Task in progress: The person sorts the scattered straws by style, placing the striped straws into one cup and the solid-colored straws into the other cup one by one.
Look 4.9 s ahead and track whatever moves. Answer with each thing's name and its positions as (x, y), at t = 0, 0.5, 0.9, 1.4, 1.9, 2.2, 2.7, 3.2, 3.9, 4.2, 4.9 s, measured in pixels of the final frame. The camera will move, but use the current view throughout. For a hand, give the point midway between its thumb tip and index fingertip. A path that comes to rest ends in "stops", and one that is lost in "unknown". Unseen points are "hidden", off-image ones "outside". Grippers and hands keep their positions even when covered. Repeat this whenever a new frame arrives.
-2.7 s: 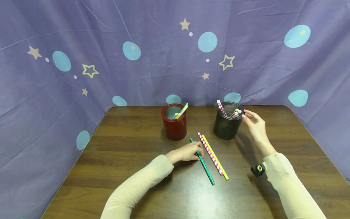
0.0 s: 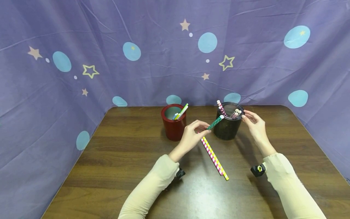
green patterned straw: (215, 123) (216, 116) (220, 110) (222, 105) (223, 104) (224, 105) (224, 107) (225, 109) (226, 114) stops
left hand: (205, 129) (211, 121) (216, 115) (219, 109) (220, 106) (221, 106) (221, 108) (221, 111) (216, 122) (215, 126) (211, 135)

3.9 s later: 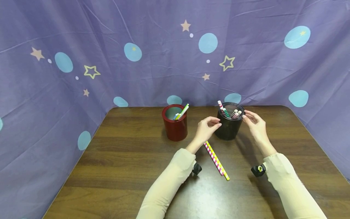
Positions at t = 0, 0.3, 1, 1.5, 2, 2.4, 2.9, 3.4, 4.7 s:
left hand: (216, 122) (215, 126) (212, 135) (208, 142) (207, 148) (207, 153) stops

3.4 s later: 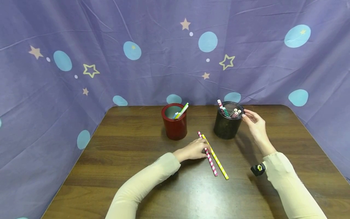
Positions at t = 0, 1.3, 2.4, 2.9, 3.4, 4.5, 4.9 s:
pink and white striped straw: (208, 154) (209, 152) (212, 138) (212, 130) (214, 119) (222, 104) (224, 106)
left hand: (205, 155) (206, 154) (208, 140) (208, 131) (211, 119) (217, 102) (219, 103)

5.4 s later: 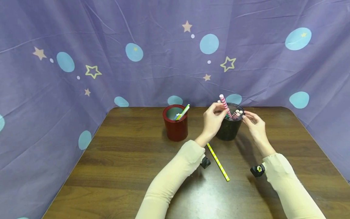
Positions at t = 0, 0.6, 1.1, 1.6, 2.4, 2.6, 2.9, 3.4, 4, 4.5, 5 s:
pink and white striped straw: (227, 109) (228, 111) (232, 116) stops
left hand: (223, 107) (224, 111) (220, 119) (217, 126) (216, 141) (215, 144) (213, 147) (211, 152) (210, 154) stops

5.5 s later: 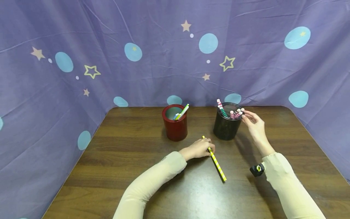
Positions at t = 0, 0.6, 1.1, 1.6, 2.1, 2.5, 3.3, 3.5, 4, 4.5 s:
yellow straw: (214, 158) (221, 152) (222, 146) (219, 134) (216, 123) (216, 116) (220, 109) (220, 109) (224, 108) (224, 108)
left hand: (208, 155) (211, 148) (212, 144) (212, 137) (212, 127) (213, 121) (219, 112) (219, 111) (221, 109) (222, 110)

